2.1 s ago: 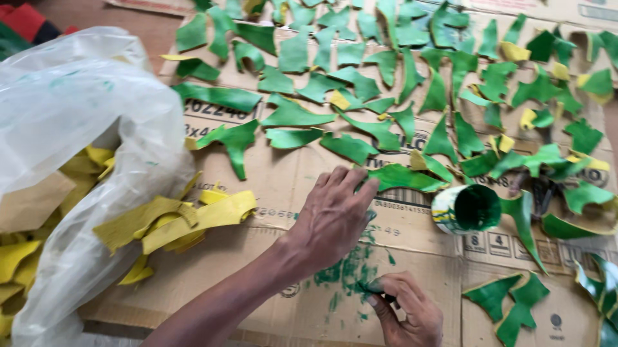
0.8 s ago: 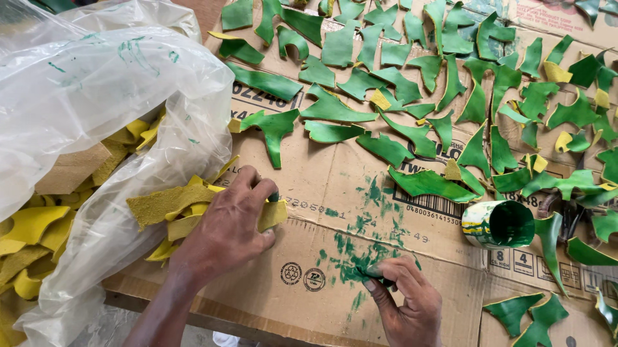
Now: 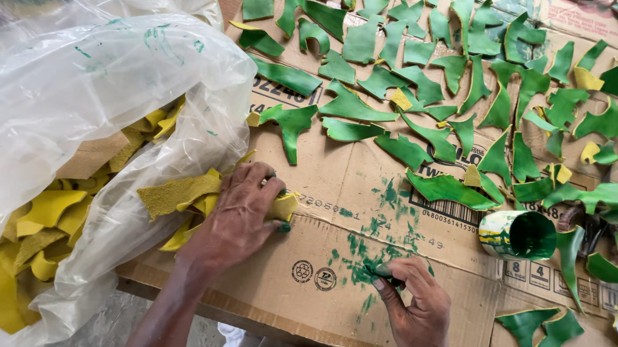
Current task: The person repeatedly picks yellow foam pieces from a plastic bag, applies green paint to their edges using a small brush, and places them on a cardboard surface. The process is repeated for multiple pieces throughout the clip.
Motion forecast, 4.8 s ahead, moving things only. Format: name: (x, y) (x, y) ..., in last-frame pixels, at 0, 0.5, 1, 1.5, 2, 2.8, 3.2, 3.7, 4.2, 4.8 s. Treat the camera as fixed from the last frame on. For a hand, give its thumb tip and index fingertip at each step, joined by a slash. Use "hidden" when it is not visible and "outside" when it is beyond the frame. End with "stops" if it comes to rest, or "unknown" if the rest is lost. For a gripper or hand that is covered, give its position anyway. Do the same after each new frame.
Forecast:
green paint-soaked cloth dauber: (381, 273) (346, 252) (295, 238) (272, 234) (258, 234) (231, 237) (262, 219) (239, 231) (199, 237) (171, 197)
clear plastic bag of yellow scraps: (111, 154) (111, 154) (111, 154) (111, 154) (111, 154) (111, 154) (111, 154) (111, 154) outside outside
bunch of yellow foam strips: (201, 200) (153, 201) (109, 175) (68, 198) (68, 198) (68, 198) (68, 198) (68, 198) hidden hidden
handful of yellow foam scraps: hidden (252, 220) (252, 220) (201, 204) (62, 153) outside outside outside outside hidden
small orange-yellow foam piece: hidden hidden hidden hidden (222, 226) (222, 226) (193, 216) (27, 217) hidden hidden
left hand: (274, 227)/(280, 190) (222, 194)/(224, 173) (191, 180)/(186, 144) (239, 218)/(231, 202) (131, 169)/(106, 153) (224, 239)/(158, 195) (210, 256)/(216, 229) (113, 230)/(106, 207) (34, 239)/(4, 226) (17, 200)/(13, 152)
right hand: (375, 280)/(384, 270) (346, 256)/(352, 247) (299, 239)/(299, 225) (278, 238)/(274, 224) (264, 238)/(260, 225) (236, 241)/(232, 226) (267, 226)/(263, 209) (246, 234)/(242, 219) (204, 240)/(199, 226) (174, 203)/(173, 191)

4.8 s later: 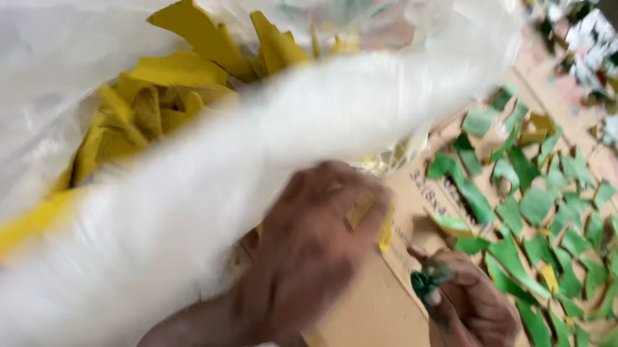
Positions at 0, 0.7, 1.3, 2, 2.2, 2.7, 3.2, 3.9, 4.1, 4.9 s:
green paint-soaked cloth dauber: (423, 283) (369, 305) (379, 289) (371, 294) (368, 296) (380, 305) (390, 313) (384, 310) (386, 312) (363, 297)
clear plastic bag of yellow scraps: (212, 145) (188, 137) (209, 134) (222, 137) (222, 141) (204, 132) (218, 136) (239, 134) (242, 132) (230, 129)
bunch of rough yellow foam scraps: hidden (309, 209) (309, 209) (312, 222) (306, 222) (268, 243) (277, 246) (379, 236) (369, 248) (348, 210)
jagged textured yellow foam piece: hidden (365, 227) (365, 227) (365, 227) (365, 227) (365, 227) (365, 227) (389, 231) (381, 245) (352, 217)
left hand: (386, 237)/(393, 194) (328, 133)/(351, 91) (334, 155)/(356, 124) (311, 195)/(334, 182) (310, 200)/(327, 184) (293, 202)/(277, 185) (327, 230)/(334, 211) (357, 244)/(399, 193) (348, 240)/(382, 202) (342, 202)/(361, 183)
right hand: (426, 292)/(428, 281) (374, 309)/(377, 297) (381, 294)/(385, 284) (375, 295)/(379, 287) (374, 297)/(378, 291) (384, 302)/(387, 294) (396, 315)/(400, 306) (389, 312)/(393, 303) (391, 314)/(396, 304) (364, 303)/(374, 293)

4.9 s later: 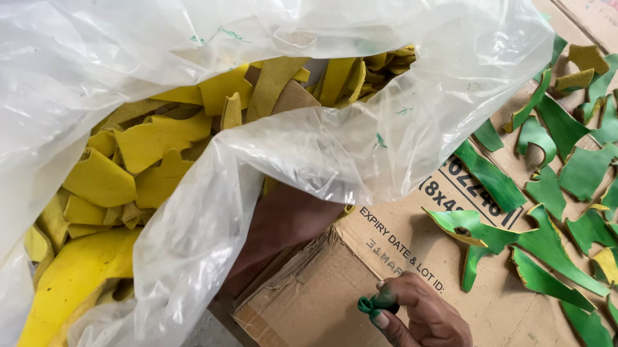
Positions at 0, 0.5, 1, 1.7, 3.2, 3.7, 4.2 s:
green paint-soaked cloth dauber: (371, 306) (380, 307) (404, 308) (413, 302) hidden hidden hidden
clear plastic bag of yellow scraps: (217, 140) (204, 128) (201, 147) (160, 90) stops
bunch of rough yellow foam scraps: (343, 210) (325, 204) (345, 317) (222, 42) hidden hidden hidden
jagged textured yellow foam piece: (347, 218) (330, 202) (354, 315) hidden hidden hidden hidden
left hand: (337, 201)/(355, 176) (323, 181)/(335, 170) (338, 311)/(355, 272) (199, 99)/outside (468, 240)/(441, 200) (550, 274)/(481, 215) (572, 286)/(508, 239)
right hand: (373, 313)/(383, 300) (382, 315)/(392, 308) (410, 314)/(417, 303) (426, 306)/(425, 296) unknown

